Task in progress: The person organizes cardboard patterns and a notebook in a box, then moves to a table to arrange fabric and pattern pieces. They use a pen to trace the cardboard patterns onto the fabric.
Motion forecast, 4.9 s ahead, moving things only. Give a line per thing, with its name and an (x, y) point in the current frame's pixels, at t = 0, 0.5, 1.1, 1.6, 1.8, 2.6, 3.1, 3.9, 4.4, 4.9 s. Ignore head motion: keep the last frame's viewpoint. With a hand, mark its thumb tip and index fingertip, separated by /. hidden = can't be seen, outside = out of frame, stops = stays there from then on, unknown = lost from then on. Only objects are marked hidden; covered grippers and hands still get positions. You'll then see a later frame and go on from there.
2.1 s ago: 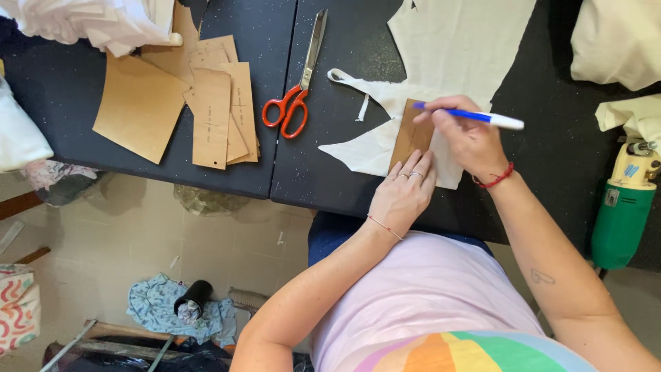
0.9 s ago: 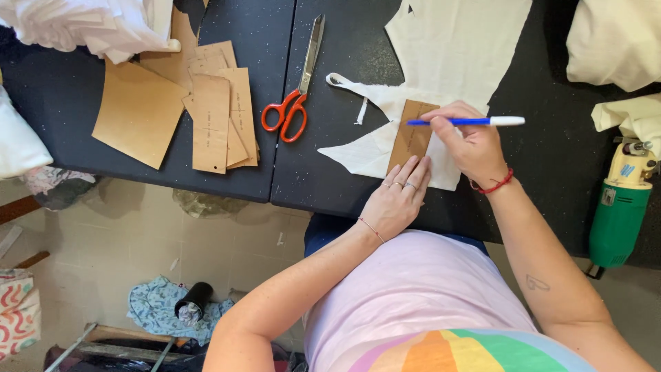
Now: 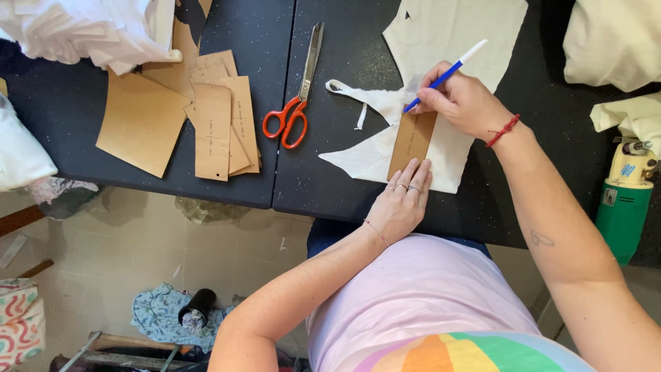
blue and white pen: (445, 76) (473, 102) (487, 111) (474, 122) (473, 122) (467, 112) (496, 125) (470, 167) (443, 212) (485, 183)
left hand: (419, 194)/(432, 174) (419, 141)/(428, 128) (420, 154)/(430, 146) (423, 174)/(424, 173) (425, 177)/(425, 176) (421, 153)/(437, 136) (417, 150)/(430, 128) (419, 146)/(438, 119) (416, 146)/(433, 119) (391, 187)/(400, 162)
right hand: (420, 91)/(422, 93) (444, 99)/(442, 93) (466, 97)/(457, 87) (457, 111)/(449, 95) (456, 112)/(448, 94) (443, 108)/(439, 100) (468, 115)/(460, 106) (460, 149)/(462, 135) (434, 193)/(434, 182) (452, 167)/(449, 174)

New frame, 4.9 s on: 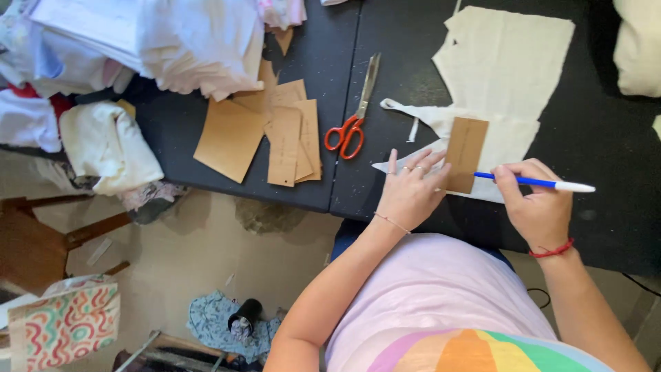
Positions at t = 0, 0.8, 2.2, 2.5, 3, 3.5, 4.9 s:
blue and white pen: (534, 182) (323, 142) (273, 150) (454, 229) (344, 145) (299, 139) (298, 138)
cardboard pattern with rounded corner and hole: (284, 146) (267, 145) (212, 147) stops
small cardboard pattern with hole: hidden hidden (261, 152) (237, 152) (229, 152) stops
small cardboard pattern with hole: hidden hidden (260, 143) (260, 143) (267, 137) (237, 138) (232, 132)
long cardboard pattern strip: hidden hidden hidden hidden hidden (273, 141) (249, 127)
wide rectangular cardboard pattern: (309, 138) (309, 138) (309, 138) (309, 138) (309, 138) (309, 138) (297, 128)
left hand: (441, 190)/(449, 167) (256, 159)/(239, 145) (249, 164)/(244, 160) (228, 164)/(198, 145) (292, 160)/(243, 120) (246, 152)/(220, 133) (240, 158)/(211, 127)
right hand: (500, 168)/(498, 175) (312, 154)/(300, 142) (258, 157)/(263, 155) (459, 264)/(467, 249) (329, 147)/(317, 138) (293, 150)/(285, 130) (293, 154)/(290, 137)

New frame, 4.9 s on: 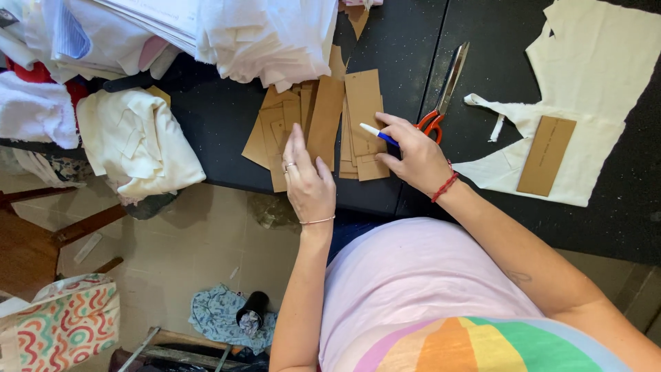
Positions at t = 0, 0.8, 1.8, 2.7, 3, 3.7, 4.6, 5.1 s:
blue and white pen: (387, 138) (405, 138) (628, 156) (630, 156) (631, 155) (632, 154) (637, 154) (632, 156)
wide rectangular cardboard pattern: (367, 124) (375, 112) (593, 162) (594, 161) (593, 161) (591, 162) (583, 160) (577, 161)
left hand: (316, 160)/(295, 126) (381, 145)/(370, 124) (534, 179)/(550, 173) (532, 182)/(547, 173) (568, 160)/(575, 160) (590, 160)/(610, 151) (577, 157)/(574, 157) (565, 166)/(576, 155)
right hand: (378, 156)/(379, 137) (396, 150)/(393, 132) (608, 159)/(622, 147) (613, 159)/(630, 144) (614, 158)/(631, 145) (611, 158)/(632, 143) (614, 154)/(628, 147) (608, 155)/(624, 148)

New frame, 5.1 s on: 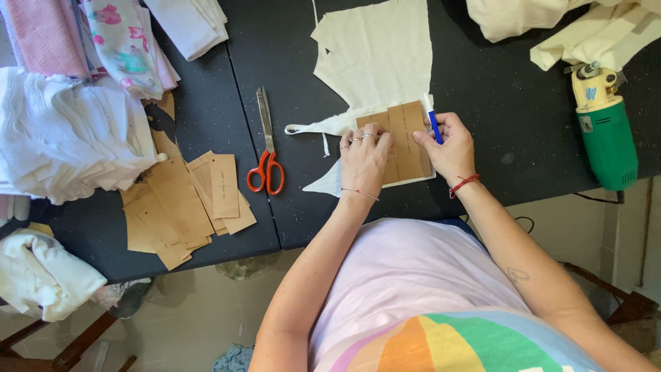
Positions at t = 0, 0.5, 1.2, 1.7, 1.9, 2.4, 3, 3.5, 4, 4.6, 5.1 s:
blue and white pen: (435, 125) (431, 124) (369, 140) (267, 163) (261, 174) (263, 180) (320, 152) (457, 123) (443, 128) stops
wide rectangular cardboard pattern: (410, 141) (409, 141) (357, 143) (268, 180) (278, 176) stops
rectangular cardboard pattern with hole: hidden hidden hidden (204, 192) (210, 193) (212, 200) (283, 151) (418, 134) (414, 142) stops
short narrow cardboard pattern: (224, 186) (224, 186) (226, 180) (236, 181) (245, 171) (254, 170) stops
left hand: (389, 154)/(385, 144) (397, 147)/(398, 143) (239, 200)/(205, 193) (233, 214)/(201, 202) (250, 226)/(235, 213) (205, 221)/(196, 218) (281, 200)/(256, 188) (394, 164)/(385, 153) (383, 151)/(389, 147) (388, 152)/(399, 146) (391, 151)/(401, 145)
right hand: (416, 132)/(427, 121) (415, 134)/(426, 122) (349, 147)/(356, 137) (254, 179)/(261, 166) (248, 186)/(257, 179) (255, 199)/(259, 189) (304, 161)/(306, 151) (429, 134)/(441, 125) (426, 141)/(432, 132) stops

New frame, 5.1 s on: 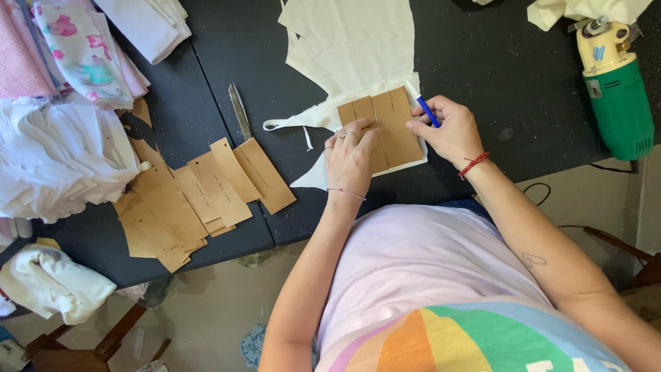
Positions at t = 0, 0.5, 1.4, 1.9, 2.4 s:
blue and white pen: (427, 111) (426, 110) (426, 108) (450, 73) (428, 83)
left hand: (371, 140)/(381, 133) (374, 137)/(385, 127) (394, 152)/(396, 116) (396, 140)/(396, 122) (394, 138)/(406, 106)
right hand: (410, 123)/(414, 114) (408, 125)/(414, 115) (409, 122)/(415, 114) (424, 74)/(422, 77) (406, 85)/(405, 88)

